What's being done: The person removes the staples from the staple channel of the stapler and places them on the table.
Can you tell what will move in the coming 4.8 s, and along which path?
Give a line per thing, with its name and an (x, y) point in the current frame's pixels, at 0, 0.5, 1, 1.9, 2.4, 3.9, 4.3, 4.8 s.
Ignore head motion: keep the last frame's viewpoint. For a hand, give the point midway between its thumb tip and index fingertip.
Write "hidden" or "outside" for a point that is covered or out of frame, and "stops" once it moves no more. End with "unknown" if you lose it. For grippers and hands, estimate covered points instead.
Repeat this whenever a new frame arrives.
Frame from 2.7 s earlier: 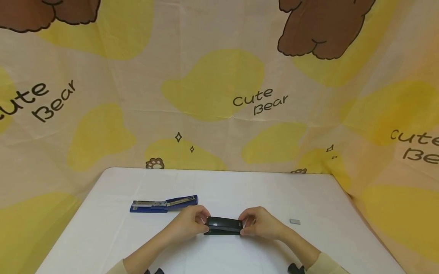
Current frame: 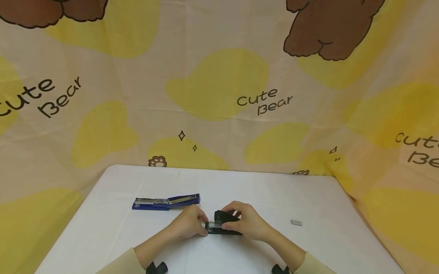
black stapler: (225, 225) (227, 226) (228, 226) (229, 227) (231, 226) (233, 227) (238, 227) (240, 228)
right hand: (219, 221) (224, 220) (230, 218) (241, 218) (246, 218) (256, 220) (261, 222) (263, 226)

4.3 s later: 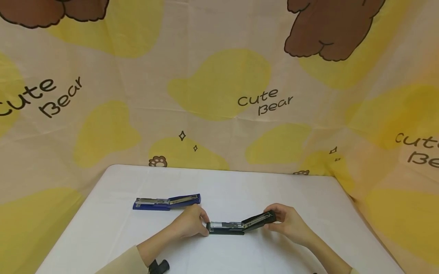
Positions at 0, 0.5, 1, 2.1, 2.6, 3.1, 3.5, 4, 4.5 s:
right hand: (262, 221) (264, 226) (265, 224) (234, 215) (224, 226) (218, 229) (218, 228) (216, 226) (213, 225)

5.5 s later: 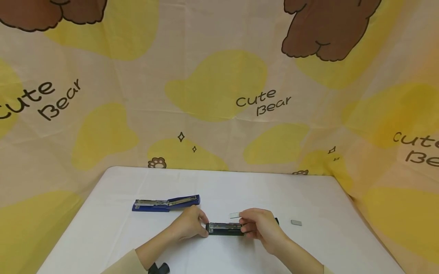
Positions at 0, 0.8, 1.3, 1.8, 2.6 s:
silver strip of staples: (235, 215) (267, 208) (291, 212) (297, 224) (297, 232)
right hand: (236, 217) (271, 209) (294, 213) (300, 226) (300, 235)

